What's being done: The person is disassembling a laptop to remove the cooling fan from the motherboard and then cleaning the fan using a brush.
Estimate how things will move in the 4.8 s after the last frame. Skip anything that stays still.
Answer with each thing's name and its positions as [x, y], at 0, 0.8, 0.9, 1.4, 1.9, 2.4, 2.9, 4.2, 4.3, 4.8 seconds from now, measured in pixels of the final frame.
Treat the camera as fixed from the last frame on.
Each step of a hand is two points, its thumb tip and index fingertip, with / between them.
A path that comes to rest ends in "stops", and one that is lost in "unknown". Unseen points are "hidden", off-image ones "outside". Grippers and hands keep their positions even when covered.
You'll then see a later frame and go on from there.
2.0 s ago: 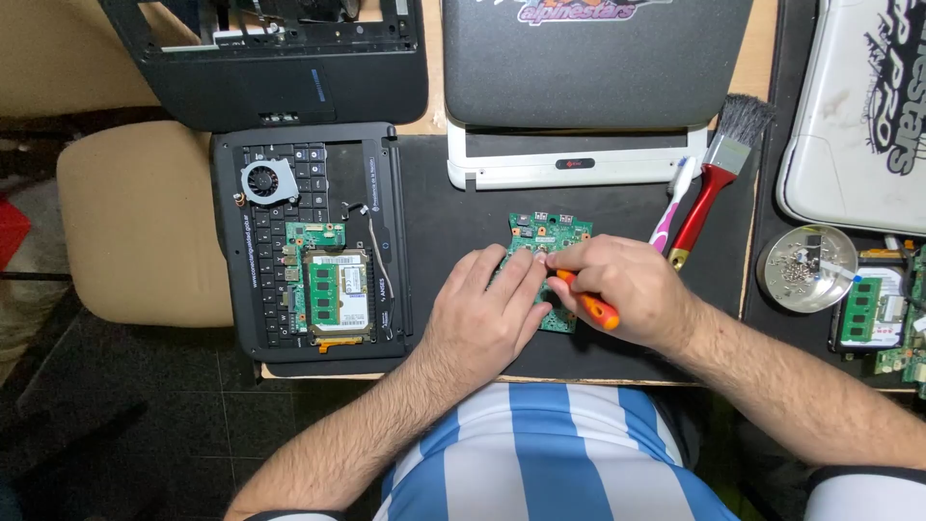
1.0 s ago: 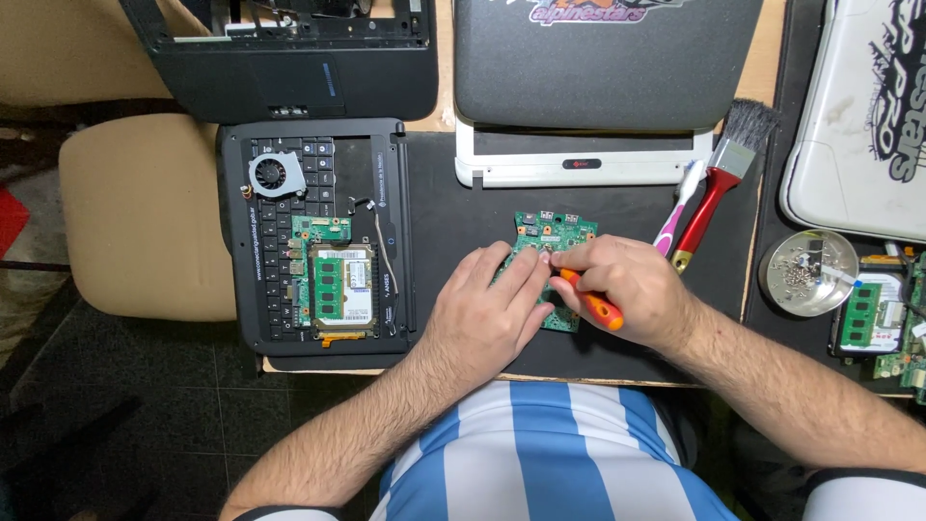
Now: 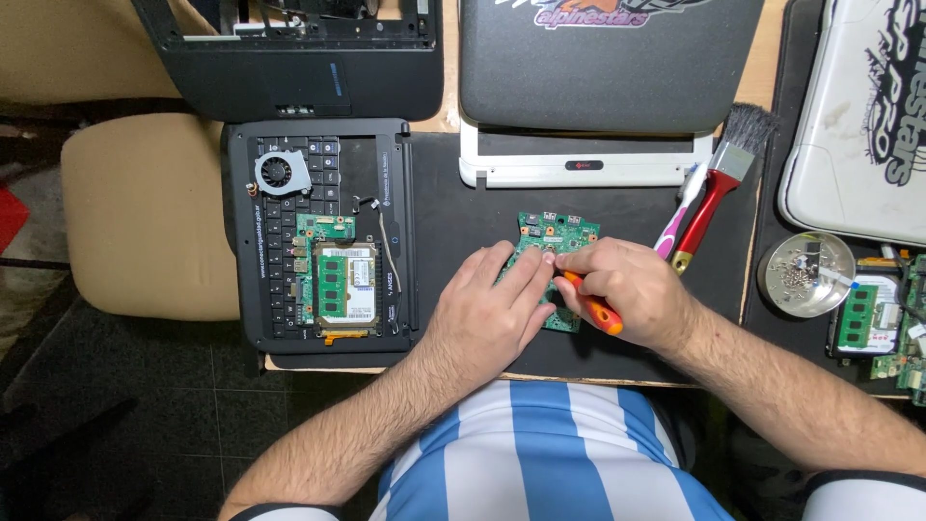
orange and red screwdriver: [593, 304] [681, 256] [703, 234] [708, 271] [684, 273] stops
green laptop motherboard: [558, 246] [556, 274] [554, 274] [548, 276] [563, 314] [526, 316] [468, 293] [321, 171] [290, 160] [238, 173]
small silver cooling fan: [282, 174] [282, 174] [282, 174] [282, 174] [282, 174] [282, 174] [282, 174] [259, 189] [214, 202] [225, 265]
left hand: [551, 303]/[547, 261] [536, 309]/[531, 268] [537, 333]/[523, 260] [525, 331]/[513, 261] [534, 371]/[492, 304] [472, 346]/[481, 325] [432, 330]/[441, 311] [257, 214]/[205, 173] [211, 222]/[148, 190] [221, 283]/[157, 261]
right hand: [557, 277]/[579, 287] [623, 258]/[702, 195] [650, 249]/[751, 163] [692, 290]/[724, 225] [624, 330]/[659, 256] [587, 311]/[582, 299] [497, 340]/[508, 235] [372, 220]/[321, 121] [351, 202]/[294, 116] [300, 191]/[230, 137]

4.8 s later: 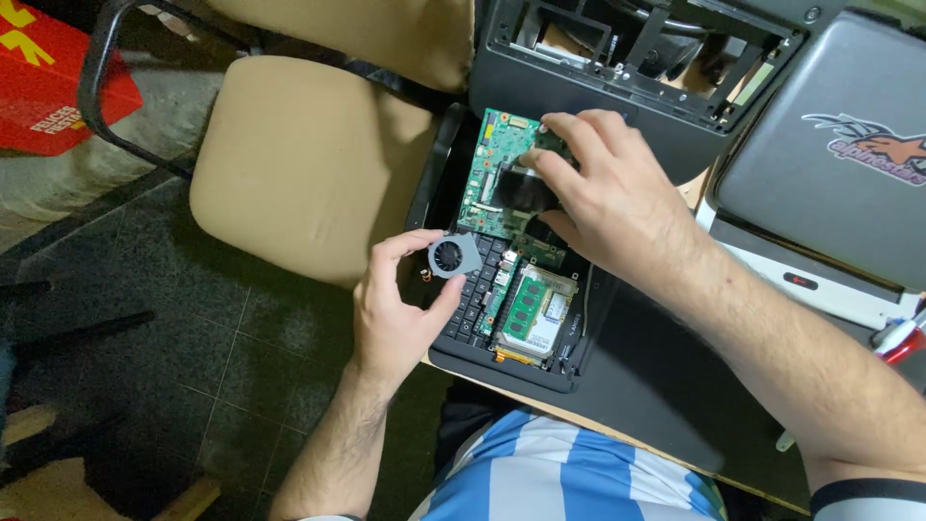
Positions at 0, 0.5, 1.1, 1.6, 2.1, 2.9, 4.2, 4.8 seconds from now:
orange and red screwdriver: [897, 419] [897, 419] [897, 419] [897, 419] [896, 385] outside [919, 346] [921, 360]
green laptop motherboard: [514, 181] [546, 172] [561, 171] stops
small silver cooling fan: [453, 256] [481, 255] [516, 267] [701, 349] [764, 347] [788, 339] [773, 332] [779, 337]
left hand: [457, 275]/[425, 239] [485, 273]/[461, 236] [523, 285]/[501, 251] [693, 367]/[719, 338] [750, 342]/[790, 345] [793, 360]/[792, 377] [787, 363]/[780, 358] [786, 355]/[784, 349]
right hand: [551, 214]/[535, 151] [580, 211]/[572, 142] [638, 269]/[645, 201] [745, 423]/[770, 402] [852, 392]/[890, 388] [918, 376]/outside [855, 340]/outside [858, 353]/outside

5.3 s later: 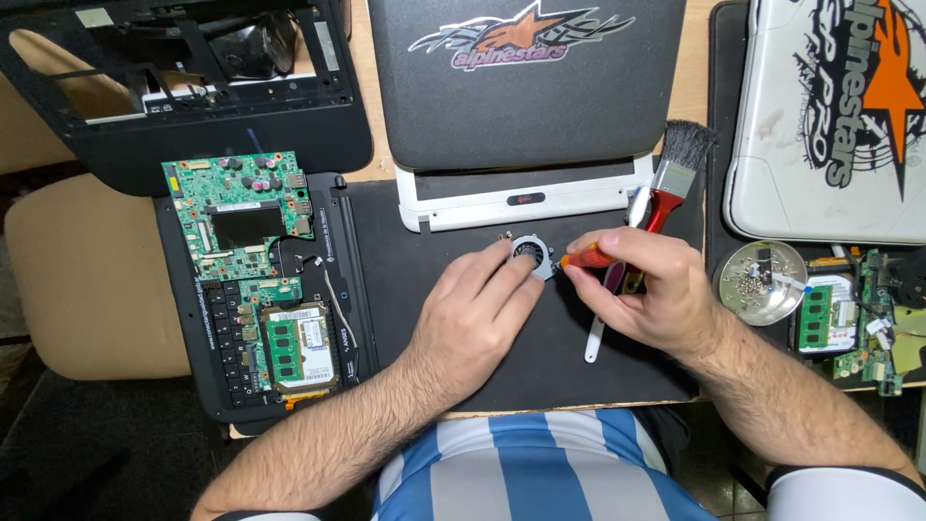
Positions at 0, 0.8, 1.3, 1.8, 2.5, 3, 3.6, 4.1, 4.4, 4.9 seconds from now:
orange and red screwdriver: [587, 259] [580, 270] [574, 274] [569, 280] [584, 285] [587, 287] [594, 284] [585, 282] [582, 274] [584, 268]
left hand: [534, 287]/[539, 278] [539, 295]/[544, 280] [540, 294]/[543, 283] [534, 296]/[537, 282] [534, 298]/[537, 284] [494, 289]/[518, 258] [532, 296]/[534, 287] stops
right hand: [569, 263]/[602, 233] [568, 274]/[592, 265] [574, 296]/[575, 274] [586, 294]/[582, 279] [575, 304]/[583, 274] [578, 303]/[580, 272] [587, 299]/[591, 260] [588, 293]/[583, 251] [591, 272]/[556, 268] [604, 255]/[557, 258]

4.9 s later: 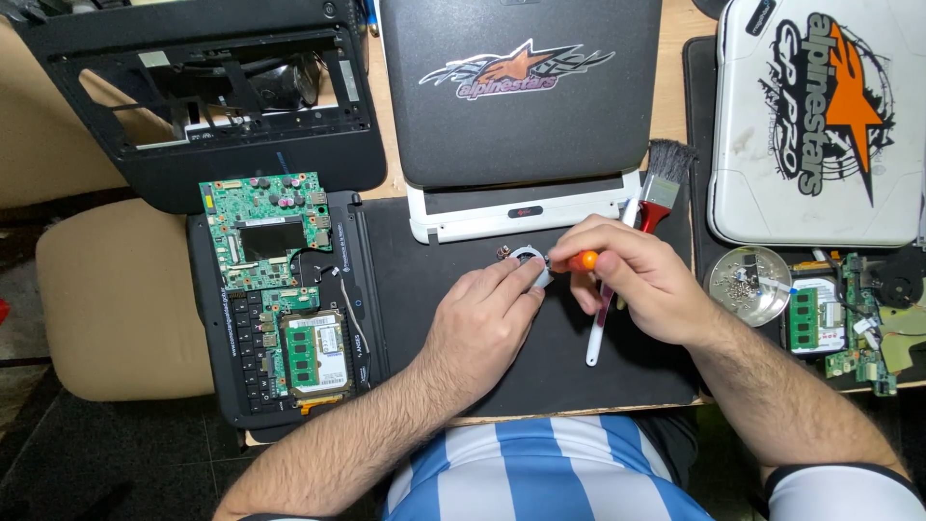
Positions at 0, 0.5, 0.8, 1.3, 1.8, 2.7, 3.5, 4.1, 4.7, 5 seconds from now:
orange and red screwdriver: [580, 262] [579, 259] [593, 250] [616, 235] [603, 223] [596, 244] [577, 268] stops
right hand: [598, 252]/[557, 259] [600, 251]/[552, 231] [590, 252]/[574, 248] [585, 254]/[608, 223] [577, 240]/[581, 227] [569, 258]/[580, 217] [556, 271]/[565, 250] [577, 276]/[555, 267] [592, 276]/[591, 260] [600, 259]/[575, 239]

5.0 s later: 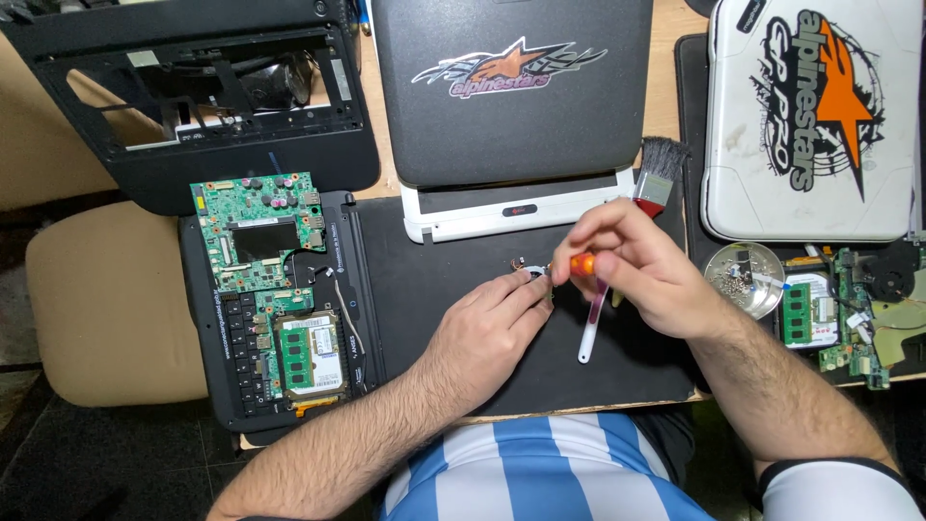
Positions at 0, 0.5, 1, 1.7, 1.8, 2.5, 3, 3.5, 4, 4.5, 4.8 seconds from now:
orange and red screwdriver: [580, 265] [583, 270] [584, 265] [611, 242] [609, 252] [559, 281] [591, 252] [626, 229] [601, 261] [584, 249] [569, 257]
left hand: [542, 309]/[545, 300] [543, 309]/[547, 299] [541, 309]/[546, 299] [543, 308]/[545, 300] [543, 310]/[546, 301] [548, 310]/[545, 305] [546, 315]/[544, 311] [545, 316]/[537, 317] [541, 306]/[541, 306] [538, 306]/[539, 301] [536, 306]/[540, 298]
right hand: [596, 256]/[570, 236] [588, 271]/[571, 243] [578, 279]/[576, 257] [589, 246]/[579, 240] [575, 261]/[591, 245] [550, 285]/[552, 268] [586, 251]/[588, 238] [597, 241]/[599, 226] [573, 273]/[572, 239] [560, 260]/[595, 204] [548, 260]/[567, 230]

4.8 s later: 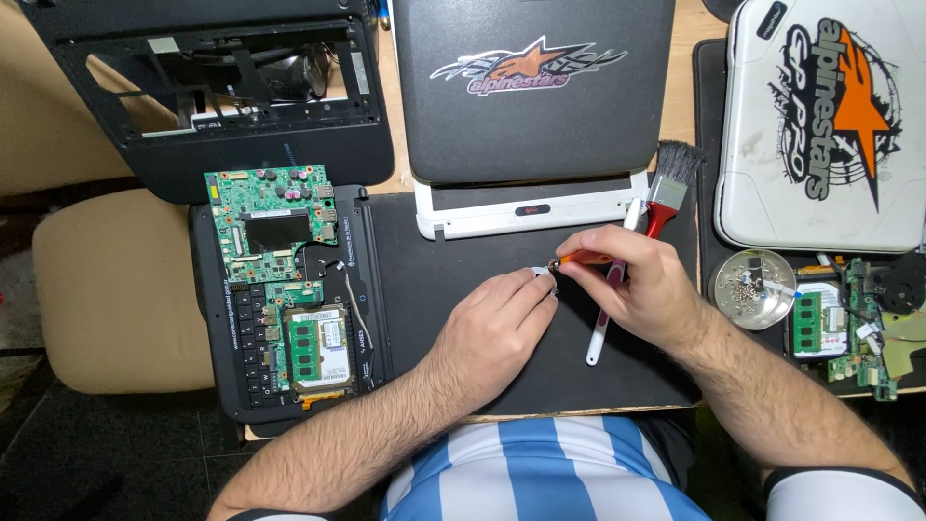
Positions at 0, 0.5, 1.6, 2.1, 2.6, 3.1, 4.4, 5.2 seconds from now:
right hand: [561, 260]/[582, 230] [556, 266]/[569, 246] [578, 280]/[553, 271] [582, 283]/[595, 263] [601, 266]/[590, 236] [596, 272]/[591, 240] [592, 270]/[578, 245] [583, 273]/[575, 252]

